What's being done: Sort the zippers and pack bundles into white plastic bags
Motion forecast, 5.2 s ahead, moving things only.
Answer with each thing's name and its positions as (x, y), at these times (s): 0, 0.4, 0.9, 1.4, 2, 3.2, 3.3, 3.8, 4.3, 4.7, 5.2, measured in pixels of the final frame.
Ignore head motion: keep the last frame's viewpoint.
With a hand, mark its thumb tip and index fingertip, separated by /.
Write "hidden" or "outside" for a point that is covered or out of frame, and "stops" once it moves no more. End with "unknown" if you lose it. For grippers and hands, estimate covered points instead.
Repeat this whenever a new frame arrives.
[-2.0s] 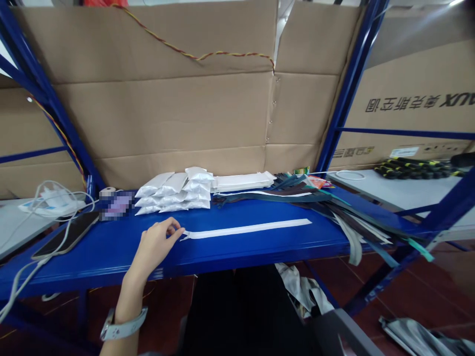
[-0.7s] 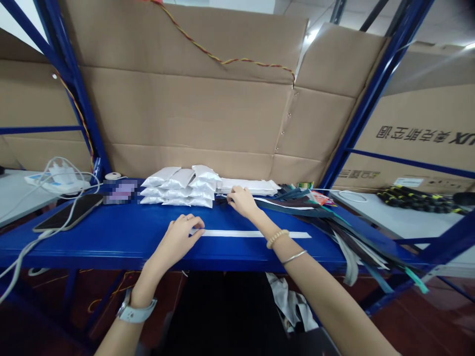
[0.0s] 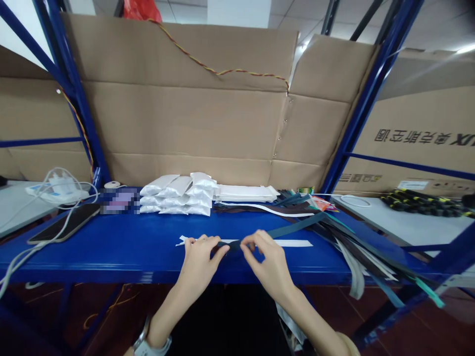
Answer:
dark teal zipper: (286, 229) (285, 230) (266, 235) (235, 227) (239, 249) (248, 224) (247, 221) (253, 239) (249, 242) stops
dark brown zipper: hidden hidden hidden hidden hidden hidden hidden hidden (281, 210) (279, 212) (261, 227)
left hand: (228, 245)/(222, 255) (238, 254)/(236, 267) (215, 234)/(211, 245) (145, 213)/(144, 221) (231, 246)/(229, 252) (176, 222)/(175, 229) (163, 220)/(161, 226) (180, 231)/(173, 238) (178, 231)/(174, 236) (193, 234)/(191, 242) (214, 233)/(209, 249)
right hand: (244, 247)/(240, 249) (245, 261)/(246, 270) (281, 240)/(282, 244) (305, 232)/(305, 236) (267, 254)/(267, 259) (311, 228)/(317, 215) (326, 224)/(335, 211) (305, 227)/(308, 212) (234, 216)/(230, 215) (233, 223)/(226, 212) (231, 268)/(217, 250)

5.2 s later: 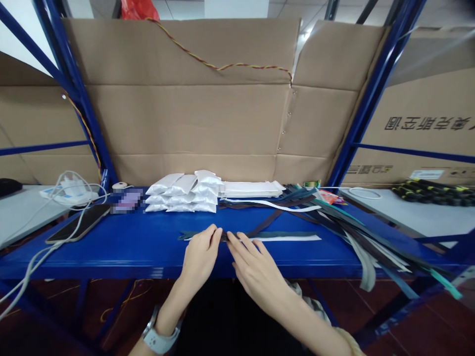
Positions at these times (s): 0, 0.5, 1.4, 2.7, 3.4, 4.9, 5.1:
dark brown zipper: (267, 222) (268, 221) (269, 229) (213, 236) (212, 234) (249, 240) (249, 240)
left hand: (221, 229)/(216, 244) (244, 252)/(242, 259) (223, 234)/(217, 243) (248, 250)/(246, 256) (236, 254)/(243, 257) (178, 224)/(178, 229) (184, 224)/(185, 230)
right hand: (239, 263)/(224, 245) (246, 256)/(248, 268) (263, 243)/(260, 249) (261, 252)/(259, 259) (261, 251)/(258, 235) (276, 213)/(272, 206) (250, 205)/(246, 201)

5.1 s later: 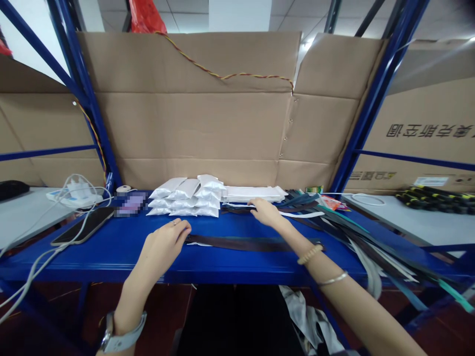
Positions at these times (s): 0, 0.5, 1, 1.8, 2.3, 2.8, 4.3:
dark teal-blue zipper: hidden (288, 204) (289, 205) (274, 186) (315, 205) (299, 249) (257, 244)
left hand: (188, 228)/(188, 234) (195, 230)/(196, 236) (208, 231)/(209, 238) (206, 232)/(207, 239) (208, 229)/(211, 240) (235, 239)/(232, 258) (214, 230)/(210, 240)
right hand: (253, 210)/(249, 205) (246, 204)/(242, 205) (250, 198)/(246, 199) (277, 144)/(278, 142) (271, 183)/(268, 187) (258, 246)/(252, 248) (273, 247)/(272, 256)

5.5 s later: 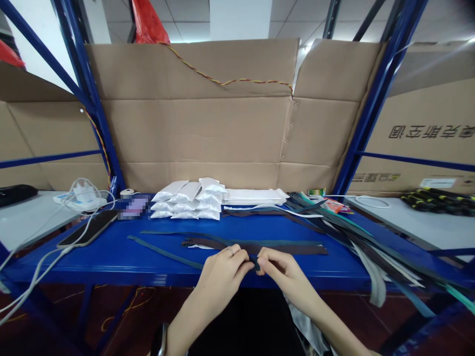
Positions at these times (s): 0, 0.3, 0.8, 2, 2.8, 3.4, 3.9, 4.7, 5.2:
dark teal-blue zipper: (249, 260) (250, 261) (249, 248) (255, 240) stops
dark brown zipper: hidden hidden hidden (279, 211) (284, 214) (286, 214) (270, 211) (266, 234) (274, 238)
left hand: (250, 263)/(249, 269) (249, 263)/(247, 269) (234, 251)/(229, 256) (186, 231)/(182, 236) (190, 232)/(188, 238) (193, 234)/(190, 238) (199, 234)/(197, 241) (228, 241)/(227, 247) (248, 263)/(248, 268)
right hand: (259, 258)/(264, 275) (257, 259)/(255, 257) (272, 246)/(276, 242) (320, 227)/(323, 221) (249, 216)/(245, 209) (250, 206)/(249, 207) (253, 176)/(253, 176) (259, 256)/(255, 255) (246, 278)/(241, 273)

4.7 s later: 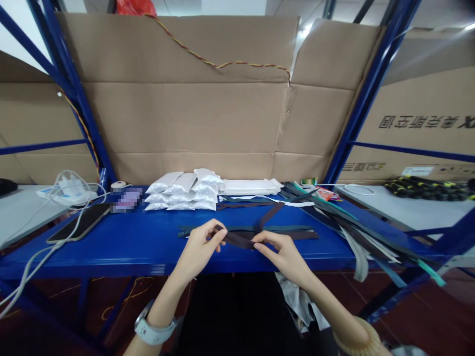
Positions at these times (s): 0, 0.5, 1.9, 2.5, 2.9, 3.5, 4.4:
dark brown zipper: (263, 222) (272, 225) (231, 218) (239, 236) (238, 236) (249, 230) (248, 231)
left hand: (227, 229)/(226, 236) (247, 249)/(246, 254) (150, 207)/(150, 215) (222, 228)/(220, 232) (248, 250)/(251, 258) (213, 227)/(210, 232) (183, 221)/(181, 226)
right hand: (256, 243)/(252, 241) (245, 263)/(240, 259) (298, 225)/(308, 237) (277, 226)/(280, 247) (259, 245)/(260, 253) (288, 223)/(291, 217) (293, 213)/(292, 206)

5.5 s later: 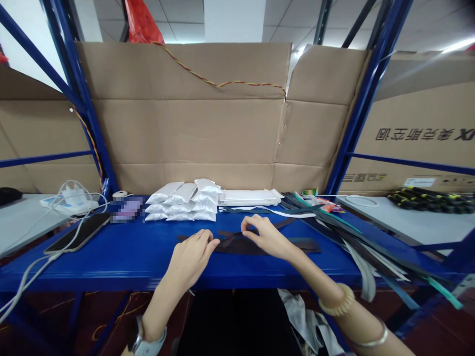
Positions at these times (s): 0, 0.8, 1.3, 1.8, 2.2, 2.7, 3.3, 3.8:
dark brown zipper: (281, 225) (264, 232) (258, 233) (262, 236) (266, 239) (280, 235) (279, 233) (282, 236)
left hand: (214, 238)/(212, 245) (242, 262)/(247, 264) (250, 258)/(249, 259) unknown
right hand: (246, 232)/(245, 234) outside/(167, 346) outside/(155, 297) (221, 302)/(213, 266) (255, 269)/(252, 272) (256, 267)/(259, 269) (256, 272)/(261, 281) (258, 265)/(263, 278)

